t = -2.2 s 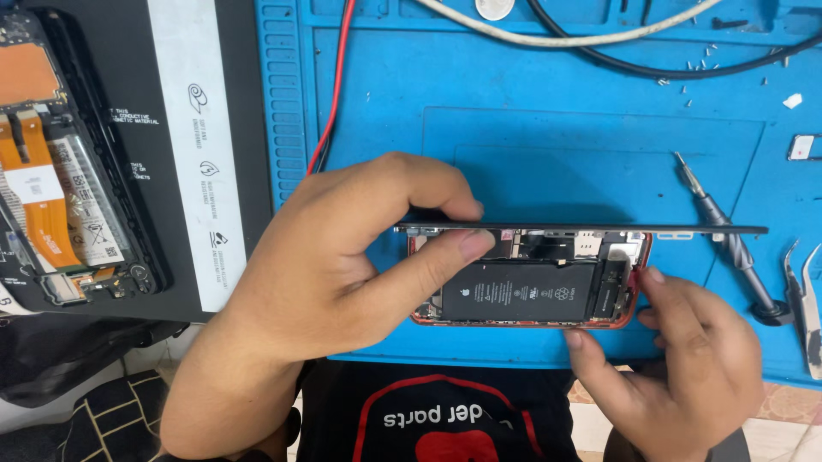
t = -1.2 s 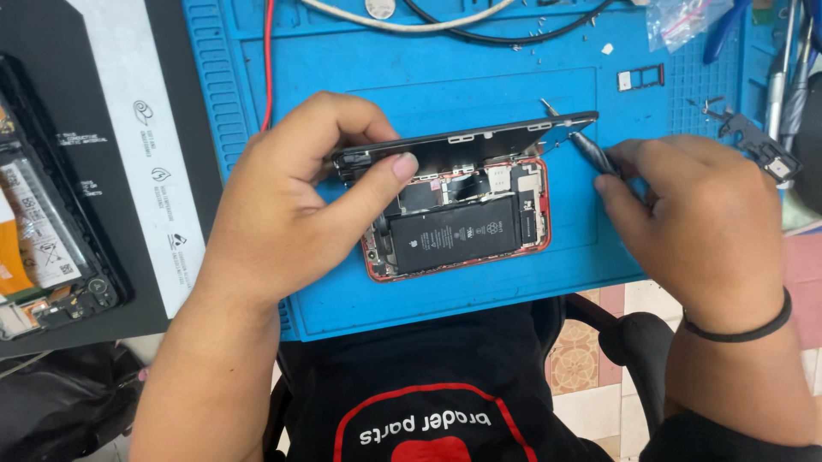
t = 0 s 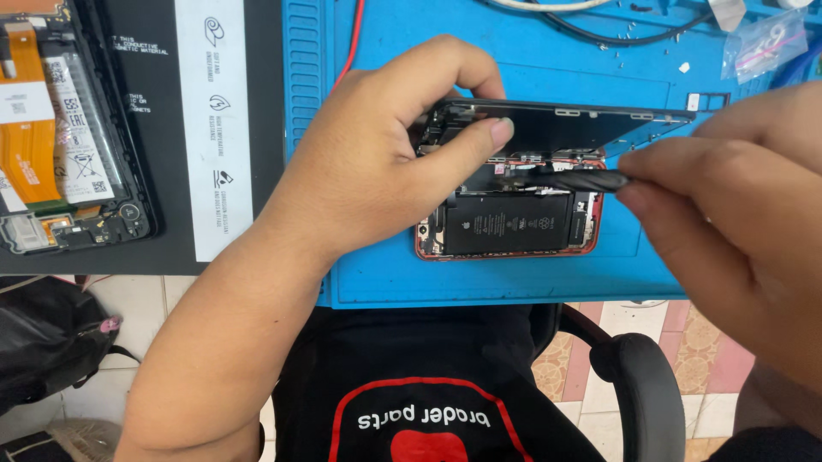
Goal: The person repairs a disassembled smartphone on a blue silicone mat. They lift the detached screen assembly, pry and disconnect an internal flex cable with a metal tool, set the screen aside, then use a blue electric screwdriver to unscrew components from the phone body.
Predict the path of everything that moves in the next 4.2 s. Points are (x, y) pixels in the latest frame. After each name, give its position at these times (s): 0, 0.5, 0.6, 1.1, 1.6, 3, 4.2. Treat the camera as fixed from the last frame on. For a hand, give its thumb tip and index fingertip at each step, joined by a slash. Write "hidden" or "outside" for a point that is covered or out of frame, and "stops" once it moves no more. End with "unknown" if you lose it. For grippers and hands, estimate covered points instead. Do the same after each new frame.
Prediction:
black phone screen assembly: (559, 128) (557, 129) (556, 128) (548, 124) (543, 125) (534, 124) (537, 121)
gray metal precision screwdriver: (601, 181) (625, 300) (608, 300) (580, 292) (569, 296) (556, 176) (503, 183)
left hand: (503, 132)/(490, 110) (508, 131)/(497, 103) (502, 133)/(491, 105) (492, 133)/(480, 106) (492, 130)/(480, 107) (498, 132)/(484, 105) (505, 125)/(492, 93)
right hand: (638, 195)/(641, 163) (642, 274)/(585, 219) (632, 272)/(569, 216) (597, 261)/(543, 197) (583, 277)/(547, 200) (565, 181)/(574, 149) (544, 207)/(573, 185)

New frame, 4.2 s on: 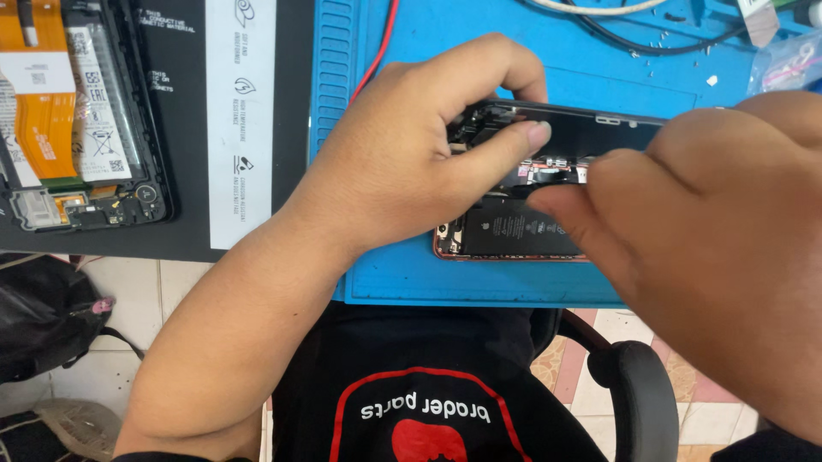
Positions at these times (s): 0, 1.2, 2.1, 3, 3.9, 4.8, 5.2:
black phone screen assembly: (578, 133) (580, 131) (579, 135) (576, 133) (568, 131) (531, 116) (560, 119)
gray metal precision screwdriver: (529, 191) (605, 162) (616, 160) (553, 171) (551, 171) (542, 159) (561, 164)
left hand: (544, 136)/(534, 103) (548, 135)/(534, 107) (550, 138)/(537, 110) (546, 141)/(533, 114) (548, 141)/(534, 110) (544, 141)/(535, 104) (563, 133)/(563, 89)
right hand: (571, 219)/(603, 200) (603, 161)/(622, 133) (596, 157)/(619, 133) (585, 180)/(586, 157) (578, 178)/(583, 159) (582, 178)/(598, 151) (558, 164)/(559, 138)

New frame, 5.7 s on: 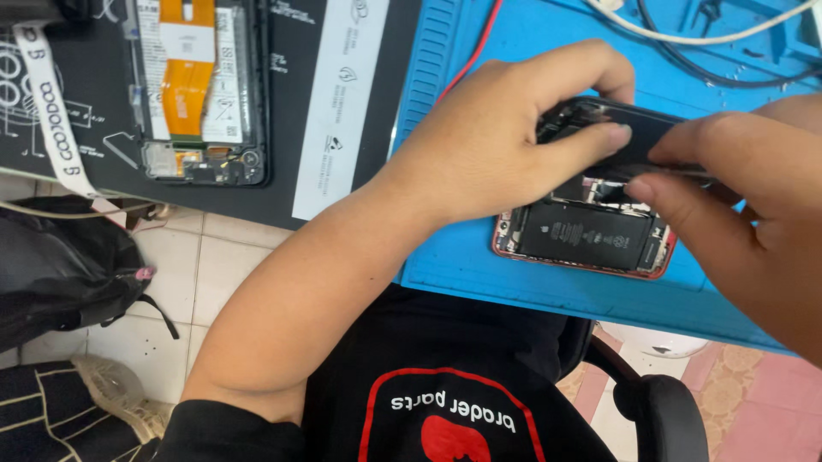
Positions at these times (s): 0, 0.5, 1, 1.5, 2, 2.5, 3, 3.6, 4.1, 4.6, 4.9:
black phone screen assembly: (640, 139) (645, 138) (638, 135) (579, 112) (549, 100) (527, 112) (537, 111) (561, 111) (629, 141) (644, 135) (641, 134)
gray metal precision screwdriver: (642, 172) (661, 171) (644, 171) hidden hidden hidden hidden hidden (637, 186) (647, 182) (657, 178)
left hand: (622, 142)/(620, 102) (618, 140)/(609, 108) (613, 142)/(597, 121) (587, 144)/(589, 108) (560, 143)/(593, 105) (554, 146)/(580, 106) (561, 146)/(579, 110) (578, 142)/(584, 105) (602, 139)/(594, 107) (618, 137)/(614, 100) (621, 138)/(618, 93)
right hand: (647, 193)/(660, 157) (657, 178)/(674, 154) (652, 178)/(669, 153) (621, 200)/(646, 180) (625, 222)/(614, 151) (618, 212)/(619, 139) (615, 220)/(630, 154) (622, 212)/(623, 174) (642, 187)/(665, 159) (645, 187)/(671, 154) (664, 191)/(682, 161)

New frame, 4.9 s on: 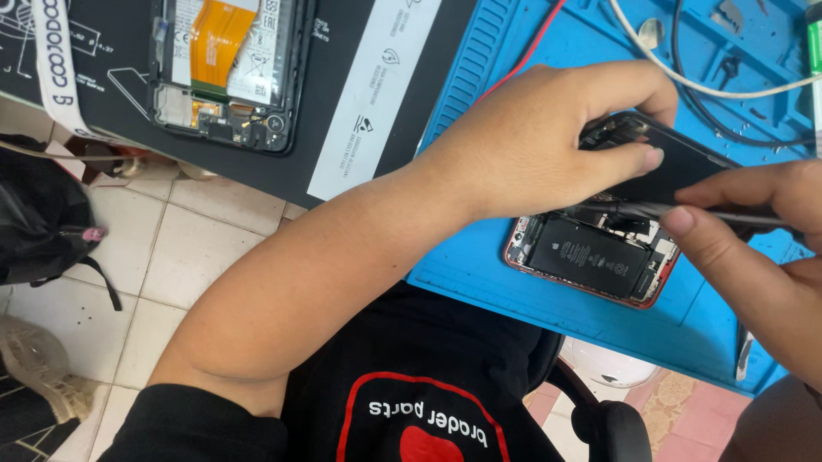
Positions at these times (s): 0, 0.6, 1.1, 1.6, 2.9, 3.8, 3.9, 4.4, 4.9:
black phone screen assembly: (674, 164) (679, 164) (675, 152) (655, 138) (676, 167) (598, 224) (577, 235) (546, 236) (577, 254)
gray metal precision screwdriver: (668, 210) (671, 212) (614, 215) (632, 210) (643, 213) (723, 365) (718, 366) (704, 341) (714, 342)
left hand: (655, 165)/(659, 122) (656, 166)/(663, 125) (654, 168)/(662, 126) (660, 166)/(670, 121) (660, 169)/(666, 126) (559, 241)/(570, 208) (534, 258)/(555, 226) (501, 283)/(519, 253) (676, 301)/(717, 263)
right hand: (674, 223)/(692, 198) (677, 223)/(699, 199) (643, 231)/(650, 189) (650, 225)/(642, 165) (683, 260)/(678, 234) (761, 386)/(766, 381) (760, 389)/(761, 379) (742, 366)/(735, 360) (747, 366)/(743, 361)

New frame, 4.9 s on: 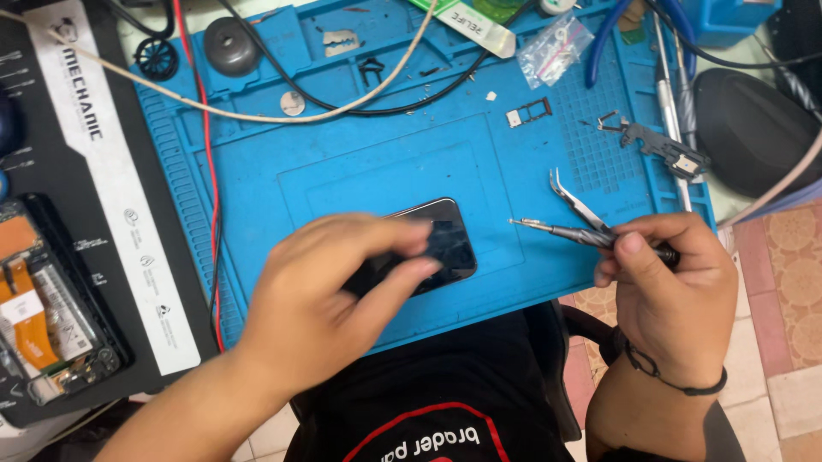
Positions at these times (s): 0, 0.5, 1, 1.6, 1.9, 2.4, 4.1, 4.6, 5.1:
gray metal precision screwdriver: (593, 237) (576, 246) (562, 253) (552, 248) (539, 254) (538, 255) (538, 224) (494, 232) hidden
left hand: (425, 276)/(416, 234) (497, 256)/(489, 149) (479, 248)/(479, 159) (452, 111)/(448, 39) (527, 111)/(551, 35) (594, 100)/(651, 36) unknown
right hand: (630, 240)/(630, 236) (611, 247)/(611, 242) (585, 250)/(591, 240) (573, 250)/(579, 243) (557, 257)/(567, 248) (545, 262)/(556, 252) (542, 245)/(565, 235) (484, 269)/(500, 226) (452, 296)/(401, 210)

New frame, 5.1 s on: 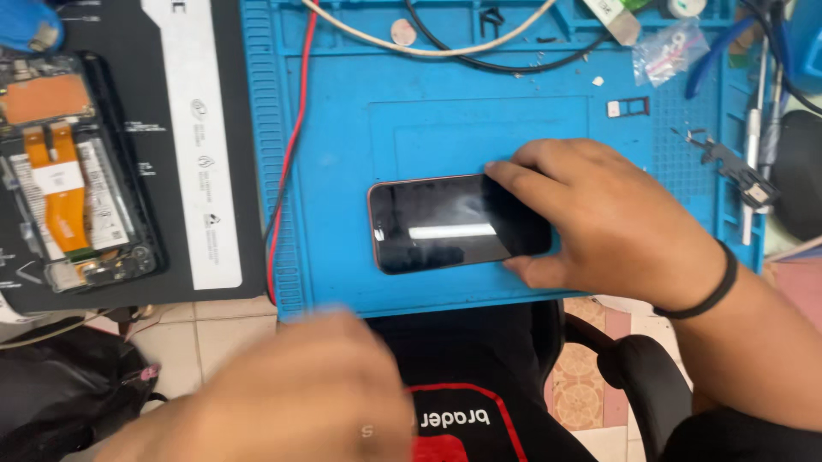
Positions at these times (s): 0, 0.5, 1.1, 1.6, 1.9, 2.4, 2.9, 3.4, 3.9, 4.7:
black phone screen assembly: (460, 223) (481, 211) (486, 147) (493, 137) (498, 137) (496, 135) stops
left hand: outside/(387, 420) (434, 252)/(432, 196) (433, 170)/(430, 142) (434, 160)/(431, 130) (434, 159)/(430, 129) stops
right hand: (515, 266)/(490, 168) (522, 244)/(512, 183) (537, 219)/(549, 203) (444, 238)/(442, 216) (450, 229)/(449, 207) (430, 208)/(431, 188) (412, 197)/(413, 185) (441, 197)/(445, 196) (440, 209)/(448, 197) (415, 201)/(425, 188)

